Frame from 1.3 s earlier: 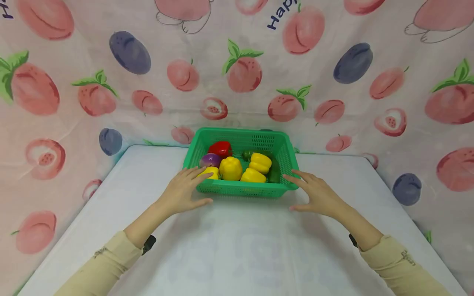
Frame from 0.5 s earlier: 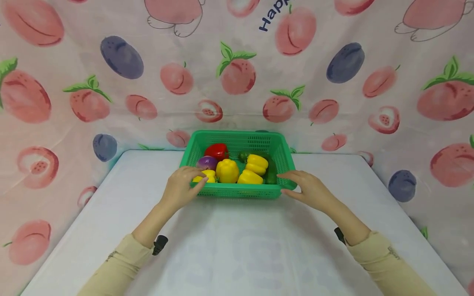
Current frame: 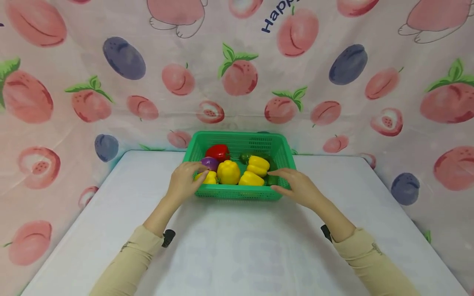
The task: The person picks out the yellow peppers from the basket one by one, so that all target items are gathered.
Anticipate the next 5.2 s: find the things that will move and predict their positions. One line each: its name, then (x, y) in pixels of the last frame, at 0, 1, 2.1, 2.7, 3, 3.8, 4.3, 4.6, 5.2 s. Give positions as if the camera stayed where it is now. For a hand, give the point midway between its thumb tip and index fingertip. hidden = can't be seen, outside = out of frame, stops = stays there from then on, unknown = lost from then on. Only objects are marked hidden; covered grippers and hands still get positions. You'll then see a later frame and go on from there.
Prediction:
yellow bell pepper: (251, 179) (251, 179) (248, 179) (247, 178) (247, 176) (251, 162) (261, 162) (271, 162) (291, 162)
left hand: (208, 170) (208, 159) unknown
right hand: (271, 181) (247, 174) (247, 177) (247, 177) (246, 173) (254, 155) (264, 153) (275, 154) (296, 154)

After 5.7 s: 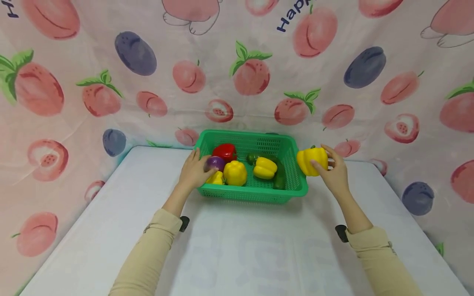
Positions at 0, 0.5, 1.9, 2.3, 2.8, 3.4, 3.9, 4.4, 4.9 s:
right hand: (317, 153) (318, 149) (312, 160) (311, 161) (310, 161) (313, 163) (316, 159) (315, 151) (303, 138)

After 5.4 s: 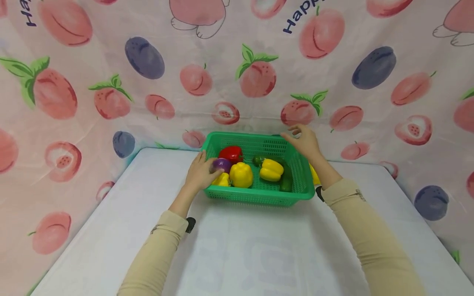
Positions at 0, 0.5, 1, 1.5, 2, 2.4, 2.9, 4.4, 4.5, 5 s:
yellow bell pepper: (271, 170) (271, 170) (271, 170) (271, 170) (271, 171) (270, 172) (269, 169) (279, 153) (280, 152) (285, 156)
right hand: (287, 132) (274, 133) (264, 146) (267, 155) (268, 162) (266, 163) (266, 160) (278, 142) (279, 141) (287, 144)

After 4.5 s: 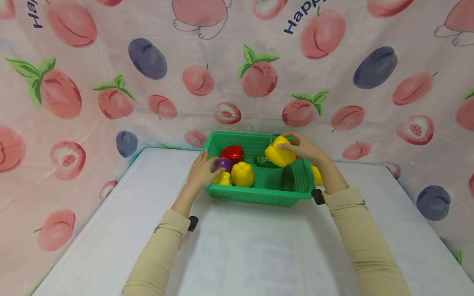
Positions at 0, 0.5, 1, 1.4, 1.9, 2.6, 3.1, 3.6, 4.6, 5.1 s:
yellow bell pepper: (281, 151) (286, 155) (291, 164) (301, 174) (317, 186) (337, 186) (344, 180) (348, 172) (341, 172) (340, 173)
right hand: (280, 141) (288, 144) (297, 152) (306, 162) (323, 174) (345, 176) (351, 171) (354, 163) (346, 163) (348, 165)

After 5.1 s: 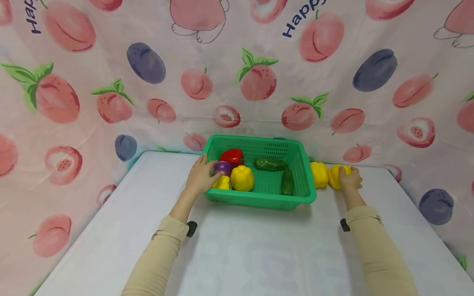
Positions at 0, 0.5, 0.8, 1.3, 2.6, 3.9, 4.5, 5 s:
right hand: (348, 168) (348, 167) (350, 169) (353, 167) (316, 142) (264, 142) (248, 153) (243, 167)

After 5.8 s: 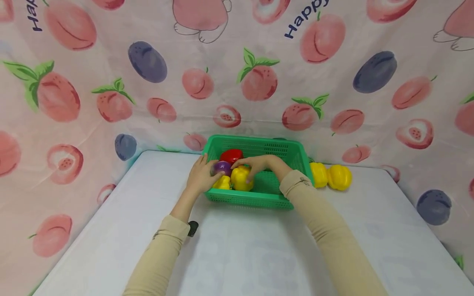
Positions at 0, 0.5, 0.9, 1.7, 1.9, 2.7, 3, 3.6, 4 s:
yellow bell pepper: (242, 178) (243, 179) (246, 177) (250, 171) (253, 171) (262, 167) (268, 164) (280, 161) (287, 166)
right hand: (239, 175) (240, 175) (244, 172) (251, 168) (254, 168) (263, 161) (270, 159) (284, 161) (292, 167)

